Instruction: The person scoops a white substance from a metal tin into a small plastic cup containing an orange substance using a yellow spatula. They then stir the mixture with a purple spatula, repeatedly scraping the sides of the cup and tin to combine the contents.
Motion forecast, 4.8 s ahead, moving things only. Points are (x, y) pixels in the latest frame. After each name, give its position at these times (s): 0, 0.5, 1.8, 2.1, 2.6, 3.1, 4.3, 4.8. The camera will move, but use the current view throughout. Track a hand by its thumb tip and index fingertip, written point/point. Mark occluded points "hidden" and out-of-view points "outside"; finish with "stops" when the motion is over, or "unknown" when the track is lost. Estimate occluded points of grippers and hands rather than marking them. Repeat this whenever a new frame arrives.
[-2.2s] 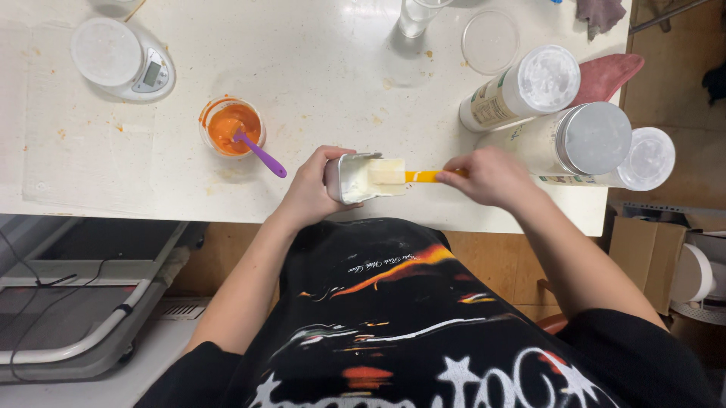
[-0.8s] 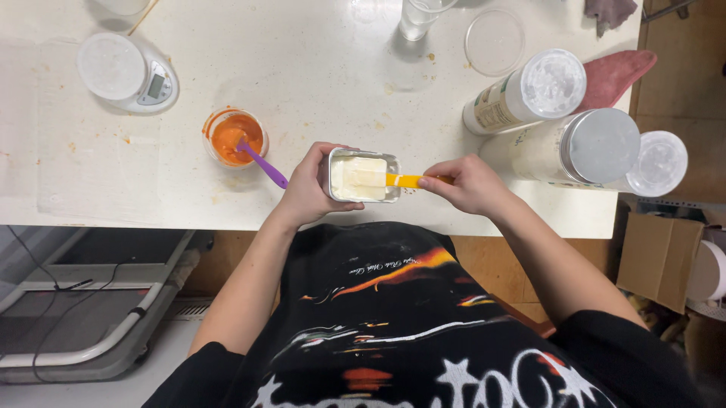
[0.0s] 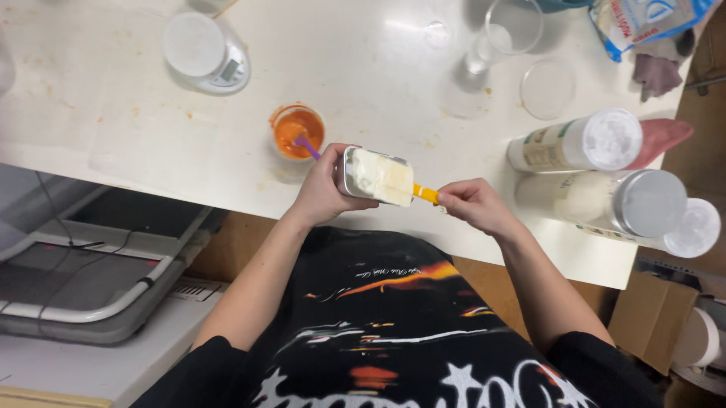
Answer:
rectangular metal tin: (372, 176) (222, 155) (231, 127) (233, 127) (256, 143) (279, 176) (280, 152) (282, 152)
yellow-handled spatula: (420, 192) (381, 145) (377, 102) (382, 97) (352, 155) (333, 181) (337, 166) (362, 184)
left hand: (375, 206)/(359, 153) (227, 182)/(200, 138) (232, 151)/(212, 111) (234, 151)/(214, 110) (265, 174)/(247, 115) (255, 206)/(283, 147) (269, 188)/(290, 133) (268, 187)/(289, 130)
right hand: (441, 197)/(435, 202) (405, 163)/(400, 152) (419, 95)/(393, 91) (427, 90)/(399, 85) (388, 170)/(388, 157) (378, 185)/(379, 178) (370, 176)/(377, 175) (385, 193)/(390, 187)

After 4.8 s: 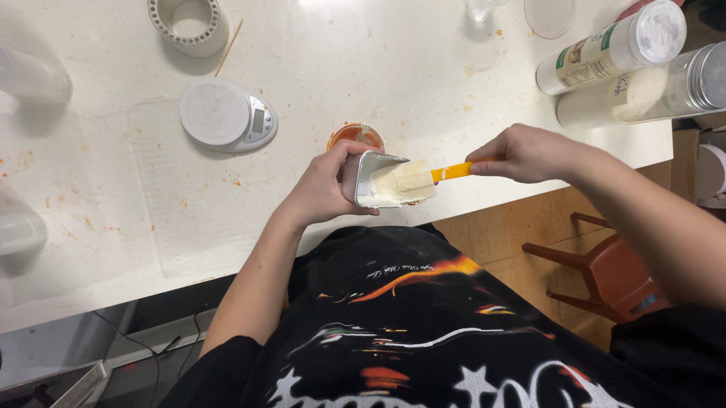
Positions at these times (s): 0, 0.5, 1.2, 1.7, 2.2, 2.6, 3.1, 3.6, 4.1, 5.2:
rectangular metal tin: (377, 179) (383, 181) (369, 163) (376, 175) (358, 150) (356, 146) (354, 137) (304, 148) (256, 165) (313, 159)
yellow-handled spatula: (440, 173) (419, 185) (433, 181) (416, 186) (407, 184) (405, 173) (393, 178) (431, 145) (416, 138) (473, 104)
left hand: (379, 217)/(373, 156) (390, 216)/(375, 156) (383, 197)/(360, 142) (387, 203)/(368, 146) (375, 174)/(342, 132) (377, 175)/(335, 138) (377, 169)/(326, 133) (328, 166)/(274, 141) (283, 176)/(222, 171) (337, 185)/(282, 154)
right hand: (473, 172)/(467, 165) (450, 190)/(444, 183) (465, 187)/(452, 191) (446, 191)/(435, 192) (437, 198)/(426, 214) (434, 188)/(424, 189) (418, 195)/(405, 205) (462, 160)/(456, 149) (449, 139)/(433, 134) (510, 125)/(505, 120)

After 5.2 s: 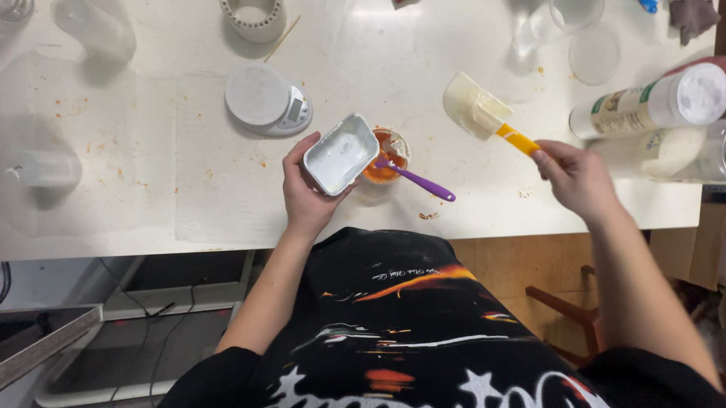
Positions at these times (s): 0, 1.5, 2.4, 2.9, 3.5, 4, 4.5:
rectangular metal tin: (340, 154) (307, 182) (318, 159) stops
yellow-handled spatula: (504, 130) (503, 164) stops
purple spatula: (414, 178) (422, 173) (427, 175) (448, 178) (426, 174) (452, 181) (477, 180)
left hand: (358, 183)/(312, 143) (329, 201)/(278, 182) (335, 183)/(292, 151) stops
right hand: (537, 158)/(532, 153) (432, 178)/(426, 176) (453, 196)/(447, 185) (484, 197)/(475, 187) (457, 181)/(448, 186) (484, 191)/(481, 199) (511, 195)/(504, 196)

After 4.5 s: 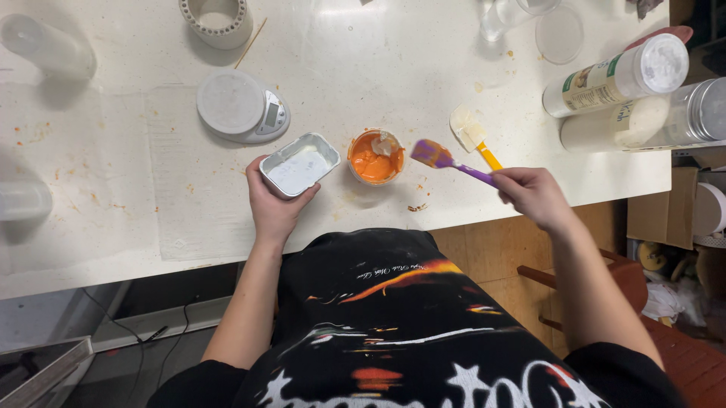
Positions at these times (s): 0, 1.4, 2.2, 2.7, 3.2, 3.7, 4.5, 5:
rectangular metal tin: (299, 165) (305, 164) (310, 163) (366, 188) (366, 194) (371, 183) (332, 140) (306, 155)
purple spatula: (459, 168) (438, 172) (460, 181) (430, 187) (429, 190) (413, 205) (393, 176) (415, 176)
left hand: (318, 185)/(273, 158) (323, 184)/(279, 155) (327, 186)/(282, 154) (370, 221)/(355, 164) (373, 223)/(368, 168) (379, 207)/(369, 160) (353, 164)/(308, 129) (332, 177)/(282, 147)
right hand: (494, 179)/(487, 181) (472, 187)/(465, 189) (492, 190)/(487, 197) (474, 199)/(477, 190) (468, 197)/(467, 191) (453, 209)/(445, 208) (440, 199)/(426, 213) (446, 200)/(438, 186)

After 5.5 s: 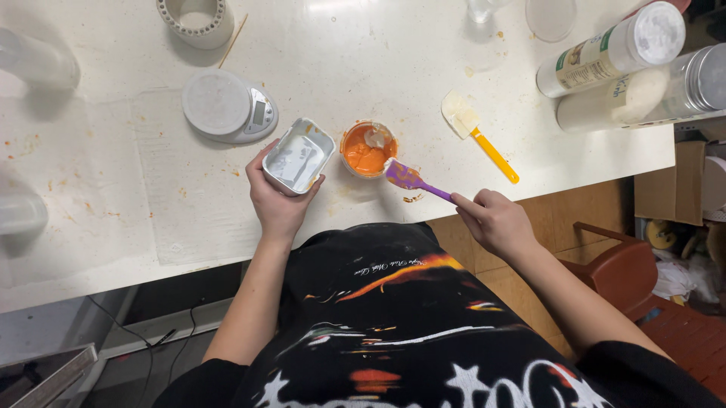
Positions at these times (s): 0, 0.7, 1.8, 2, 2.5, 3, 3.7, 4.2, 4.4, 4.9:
rectangular metal tin: (297, 156) (326, 159) (334, 163) (325, 164) (323, 179) (298, 167) (288, 178) (298, 176) (317, 170) (316, 155)
purple spatula: (427, 187) (398, 183) (397, 170) (386, 163) (383, 155) (405, 143) (428, 168) (447, 164) (407, 171) (380, 192)
left hand: (325, 177)/(273, 147) (316, 193)/(309, 128) (336, 181)/(334, 123) (317, 154)/(331, 127) (305, 141)/(340, 155) (255, 133)/(310, 136) (242, 154)/(290, 148) (249, 153)/(301, 144) (270, 143)/(323, 138) (272, 161)/(310, 121)
right hand: (461, 212)/(452, 198) (448, 202)/(440, 199) (436, 169)/(434, 171) (428, 162)/(426, 165) (423, 157)/(420, 157) (451, 160)/(441, 156) (464, 190)/(451, 179) (485, 193)/(479, 178) (460, 195)/(450, 185) (430, 203)/(422, 206)

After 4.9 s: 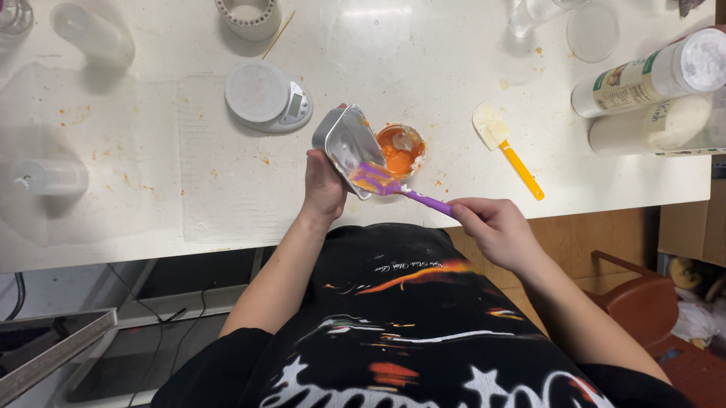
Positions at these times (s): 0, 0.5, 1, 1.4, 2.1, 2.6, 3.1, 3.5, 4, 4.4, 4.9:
rectangular metal tin: (349, 150) (363, 165) (356, 158) (359, 156) (364, 160) (355, 161) (318, 178) (328, 180) (406, 175) (426, 168) (436, 162)
purple spatula: (406, 193) (398, 173) (392, 168) (385, 171) (390, 164) (444, 143) (434, 168) (465, 174) (484, 180) (478, 182) (470, 196)
left hand: (308, 151)/(346, 117) (321, 164)/(360, 129) (303, 154)/(354, 127) (311, 163)/(352, 130) (310, 164)/(359, 130) (304, 154)/(348, 132) (270, 182)/(302, 152) (282, 191)/(311, 155) (370, 162)/(396, 142) (410, 151)/(421, 142) (425, 163)/(415, 125)
right hand: (456, 209)/(447, 211) (441, 195)/(427, 203) (438, 198)/(421, 195) (431, 198)/(413, 202) (439, 188)/(424, 185) (480, 178)/(467, 174) (469, 193)/(461, 181) (502, 194)/(492, 182) (543, 189)/(532, 178) (526, 189)/(514, 178) (515, 201)/(499, 195)

